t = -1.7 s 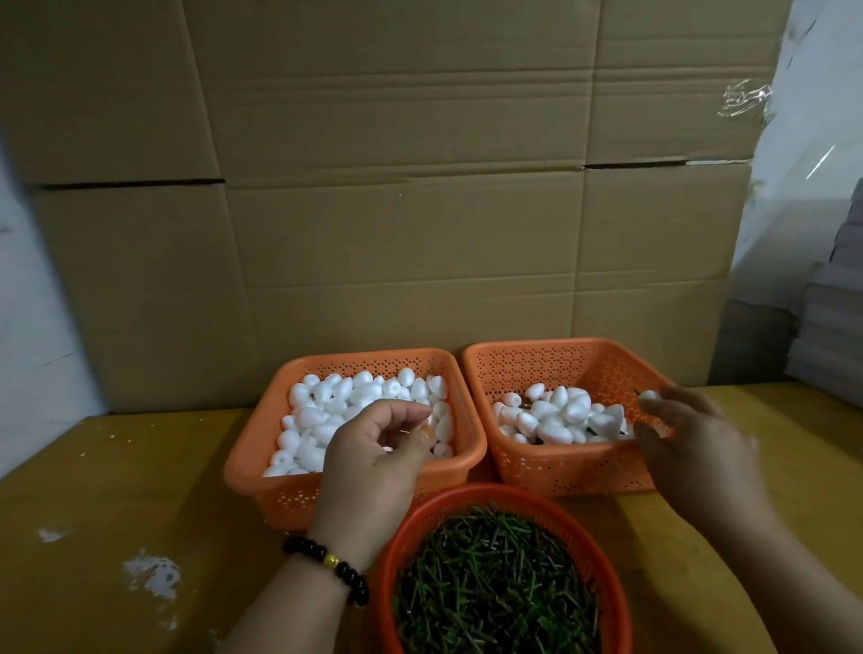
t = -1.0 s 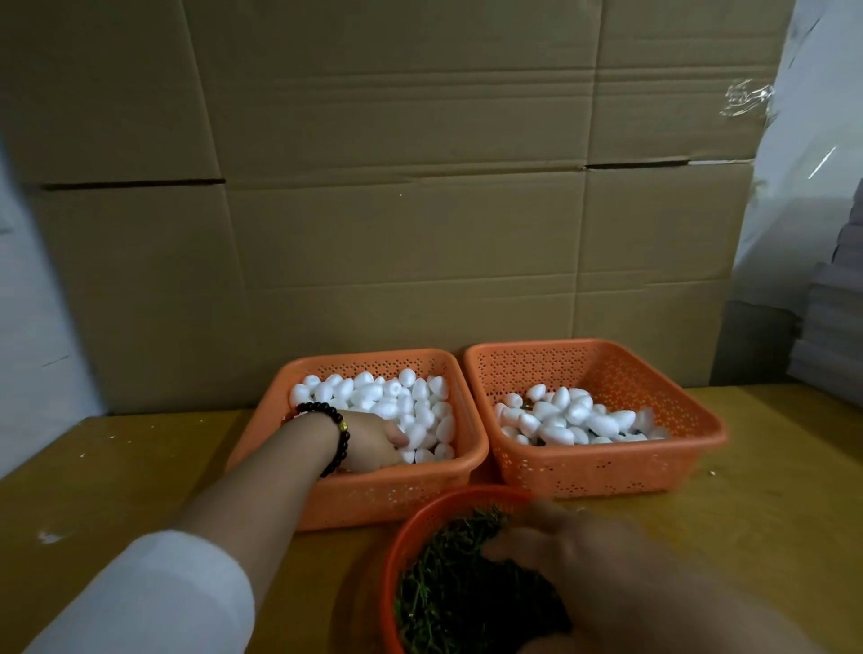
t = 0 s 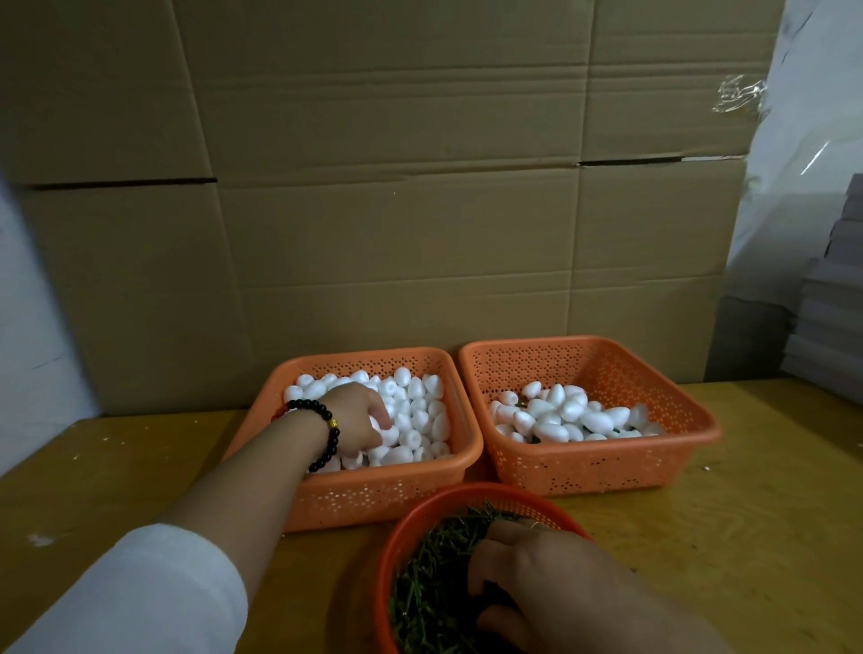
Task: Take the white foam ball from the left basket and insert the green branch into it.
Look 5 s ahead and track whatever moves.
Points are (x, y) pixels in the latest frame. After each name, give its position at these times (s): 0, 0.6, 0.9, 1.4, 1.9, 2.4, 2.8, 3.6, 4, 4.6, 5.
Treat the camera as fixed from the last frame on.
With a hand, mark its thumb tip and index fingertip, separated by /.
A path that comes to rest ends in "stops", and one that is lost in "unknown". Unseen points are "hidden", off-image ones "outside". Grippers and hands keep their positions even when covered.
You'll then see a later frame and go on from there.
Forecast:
white foam ball: hidden (401, 421) (414, 430) (417, 418) (432, 426) (448, 425) (462, 429) (488, 446) (488, 449) (488, 451) (482, 448)
short green stem: hidden hidden hidden (482, 496) (502, 472) (509, 458) (509, 442) (514, 452) stops

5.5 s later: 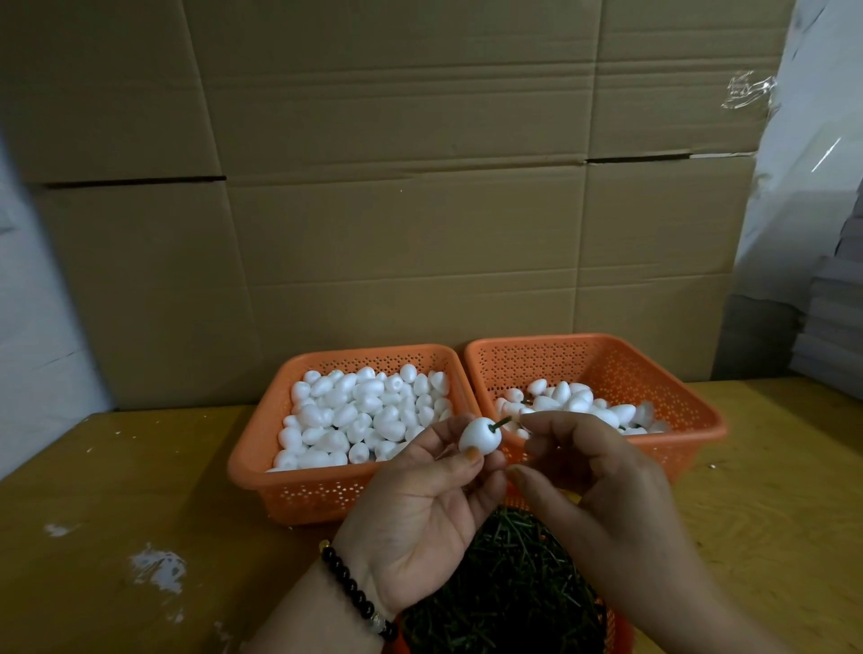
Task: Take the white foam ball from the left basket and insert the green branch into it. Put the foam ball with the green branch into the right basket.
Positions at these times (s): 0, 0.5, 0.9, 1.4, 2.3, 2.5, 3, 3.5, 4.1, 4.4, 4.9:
white foam ball: (480, 437) (479, 435) (522, 475) (614, 403) (640, 418) stops
short green stem: (502, 423) (499, 412) (542, 470) hidden hidden hidden hidden hidden hidden hidden hidden
white foam ball: hidden hidden hidden hidden hidden hidden hidden (433, 407) (454, 411) (445, 400) (440, 393)
left hand: (493, 459)/(495, 418) (471, 424)/(508, 432) (530, 475)/(519, 472) (471, 446)/(471, 443) (409, 423)/(412, 441) (416, 440)/(405, 435) (399, 446)/(421, 448) (435, 419)/(437, 397) (470, 430)/(464, 403) (445, 408)/(462, 370) (443, 410)/(454, 386)
right hand: (508, 481)/(518, 427) (506, 483)/(531, 391) (499, 495)/(493, 455) (608, 415)/(607, 390) (515, 519)/(505, 492) (475, 601)/(443, 544) (467, 585)/(453, 563) (461, 592)/(453, 566) stops

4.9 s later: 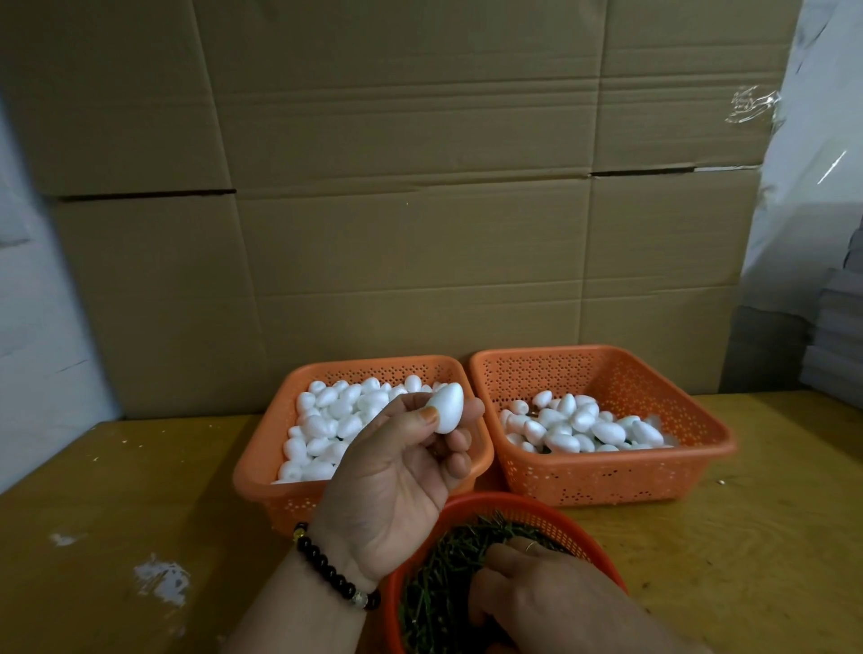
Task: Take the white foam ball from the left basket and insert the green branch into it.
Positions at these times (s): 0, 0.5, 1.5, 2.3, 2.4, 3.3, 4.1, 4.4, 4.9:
white foam ball: (445, 407) (443, 411) (446, 422) (461, 431) (466, 433) (491, 450) (507, 465) (506, 464) (499, 454)
left hand: (448, 425)/(459, 400) (444, 418)/(464, 392) (444, 414)/(465, 386) (462, 426)/(480, 405) (464, 432)/(483, 408) (498, 467)/(497, 425) (515, 486)/(508, 444) (514, 480)/(508, 443) (500, 460)/(507, 430)
right hand: (461, 607)/(451, 580) (459, 605)/(451, 579) (482, 615)/(457, 546) (516, 495)/(494, 475) (516, 490)/(496, 469) (523, 497)/(518, 478) (523, 503)/(525, 499) (517, 506)/(517, 486) (514, 500)/(519, 467)

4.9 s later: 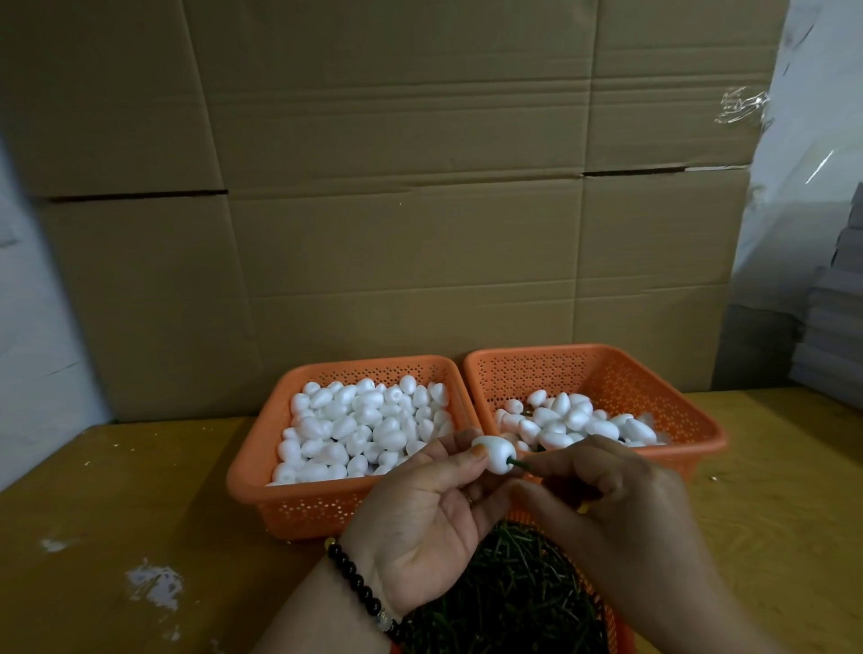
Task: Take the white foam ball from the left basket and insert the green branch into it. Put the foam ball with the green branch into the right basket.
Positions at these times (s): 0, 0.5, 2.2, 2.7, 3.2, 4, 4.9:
short green stem: (519, 464) (495, 433) hidden hidden hidden hidden hidden
white foam ball: hidden hidden hidden hidden (411, 391) (432, 415) (463, 455)
left hand: (495, 460)/(501, 429) (481, 433)/(514, 439) (413, 438)/(416, 417) unknown

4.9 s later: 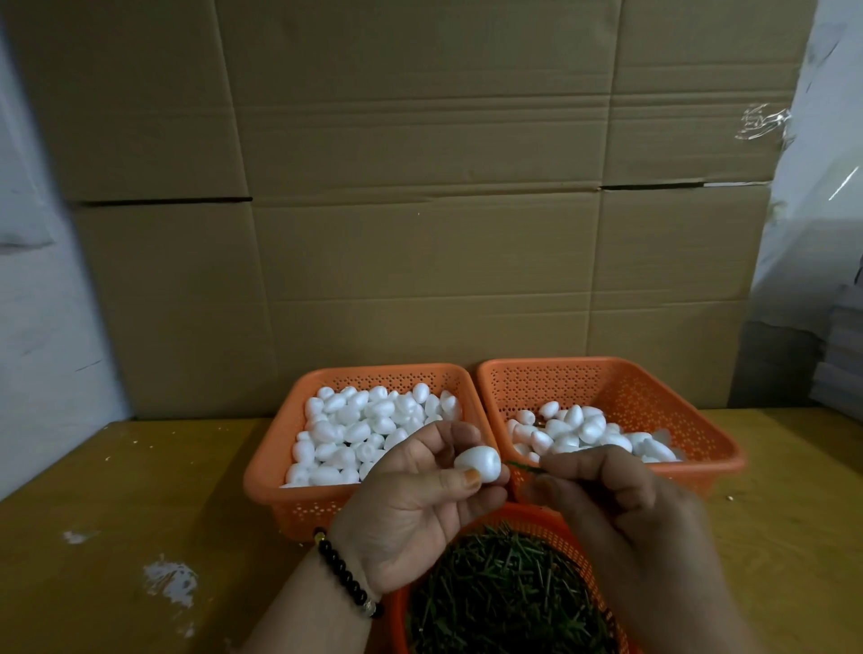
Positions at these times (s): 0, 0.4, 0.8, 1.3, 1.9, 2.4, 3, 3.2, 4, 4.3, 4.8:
white foam ball: (477, 464) (484, 465) (493, 473) (495, 477) (498, 480) (487, 470) (486, 446) (498, 452) (596, 421) (640, 442) (645, 445)
short green stem: (526, 468) (520, 472) (523, 479) (525, 483) (526, 486) (518, 471) (500, 425) (511, 428) (581, 399) hidden hidden
left hand: (486, 484)/(489, 440) (492, 490)/(496, 448) (503, 500)/(506, 458) (505, 504)/(508, 463) (509, 508)/(512, 466) (494, 498)/(501, 454) (483, 438)/(505, 441) (483, 435)/(517, 447) (509, 462)/(511, 466) (475, 444)/(477, 439) (399, 419)/(403, 408)
right hand: (543, 493)/(541, 473) (535, 491)/(541, 486) (523, 492)/(532, 489) (520, 496)/(530, 496) (527, 504)/(532, 498) (521, 510)/(532, 473) (516, 513)/(528, 465) (511, 511)/(527, 469) (590, 433)/(588, 408) (654, 435)/(663, 415) (519, 547)/(504, 506)

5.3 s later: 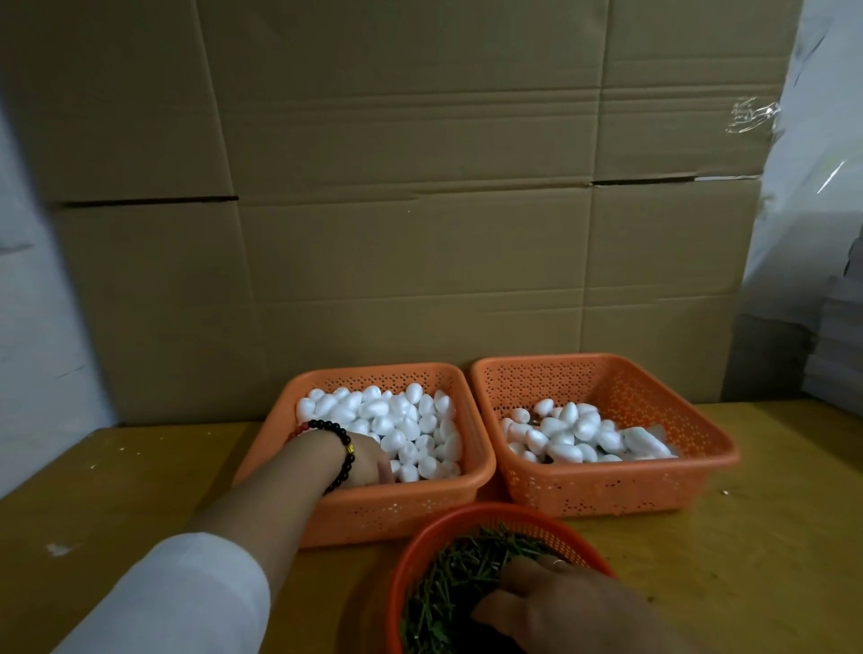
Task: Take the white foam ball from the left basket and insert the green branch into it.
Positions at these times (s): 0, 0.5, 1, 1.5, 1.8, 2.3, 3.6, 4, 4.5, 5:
white foam ball: hidden hidden (383, 434) (388, 409) (421, 429) (416, 413) (471, 447) (480, 458) (484, 462) (492, 468)
left hand: (383, 486)/(392, 477) (386, 478)/(398, 478) (380, 448)/(399, 426) (389, 426)/(391, 397) (420, 437)/(429, 407) (422, 416)/(433, 402) (472, 457)/(489, 427) (491, 468)/(500, 448) (496, 477)/(507, 451) (505, 483)/(513, 456)
right hand: (476, 635)/(451, 593) (465, 611)/(452, 581) (479, 574)/(441, 526) (479, 618)/(491, 580) (472, 587)/(512, 571) (503, 540)/(481, 520) (534, 495)/(520, 471) (527, 495)/(529, 486) (522, 505)/(524, 495) (518, 507)/(521, 497)

